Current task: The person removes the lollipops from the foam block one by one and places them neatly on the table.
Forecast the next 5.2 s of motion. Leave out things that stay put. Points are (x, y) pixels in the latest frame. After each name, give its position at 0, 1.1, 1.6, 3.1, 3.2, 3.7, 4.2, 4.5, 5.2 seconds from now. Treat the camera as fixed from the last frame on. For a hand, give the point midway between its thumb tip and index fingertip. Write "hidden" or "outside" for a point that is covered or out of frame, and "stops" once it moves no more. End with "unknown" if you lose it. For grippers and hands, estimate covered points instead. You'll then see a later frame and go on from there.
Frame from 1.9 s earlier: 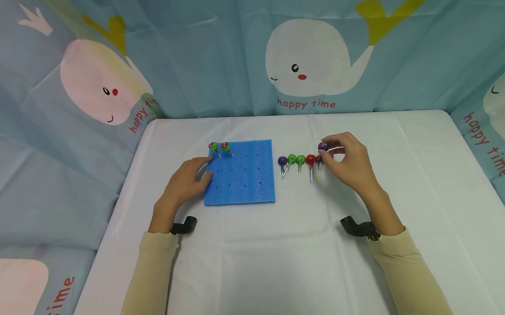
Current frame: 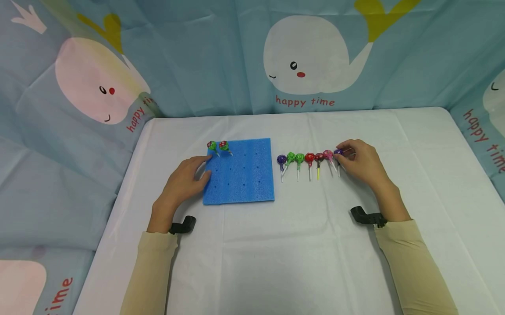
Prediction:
right hand: (334, 152) (336, 152) (336, 147) (264, 140) (259, 141) (236, 145) (219, 147) stops

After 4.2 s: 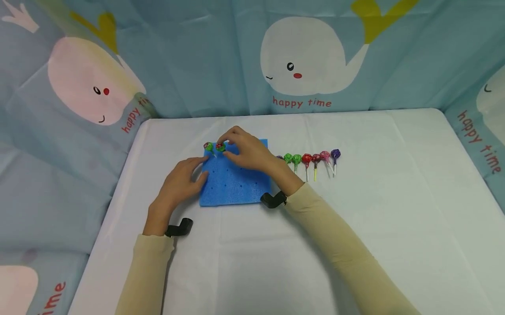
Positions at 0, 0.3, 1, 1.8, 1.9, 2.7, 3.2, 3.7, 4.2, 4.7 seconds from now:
green and red lollipop: (221, 148) (221, 148) (222, 148) (231, 141) (234, 141) (279, 143) (308, 148) (329, 145) (337, 143) (348, 145)
right hand: (215, 148) (212, 150) (213, 151) (222, 141) (226, 142) (274, 143) (303, 148) (326, 146) (333, 143) (343, 143)

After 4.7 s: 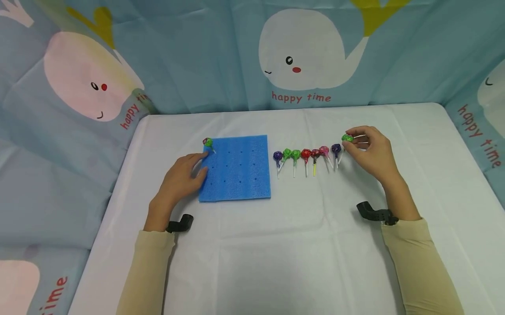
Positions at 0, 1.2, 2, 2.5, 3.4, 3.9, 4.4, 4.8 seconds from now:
green and red lollipop: (347, 140) (343, 149) stops
right hand: (343, 138) (339, 146) (344, 143) (341, 141) (302, 136) (265, 137) (232, 140) (215, 148)

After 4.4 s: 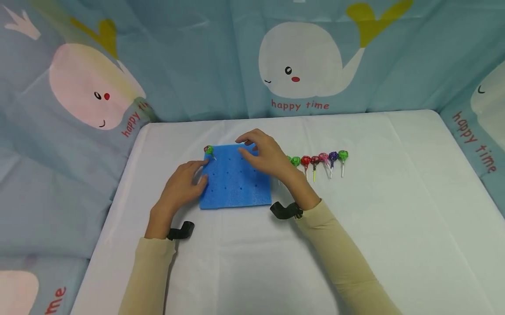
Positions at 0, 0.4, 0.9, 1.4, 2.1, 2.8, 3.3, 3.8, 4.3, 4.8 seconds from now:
green and red lollipop: (209, 151) (209, 151) (209, 151) (209, 151) (209, 151) (211, 152) (211, 154) (209, 149) (227, 148) (260, 148)
right hand: (233, 146) (216, 155) (209, 158) (207, 155) (198, 151) (201, 154) (201, 154) (202, 149) (218, 148) (253, 148)

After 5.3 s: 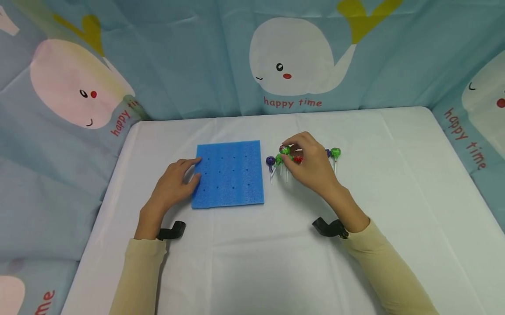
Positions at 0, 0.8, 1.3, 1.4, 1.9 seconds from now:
green and red lollipop: (285, 151) (326, 148) (334, 147) (335, 147) hidden
right hand: (279, 152) (321, 149) (328, 147) (330, 147) unknown

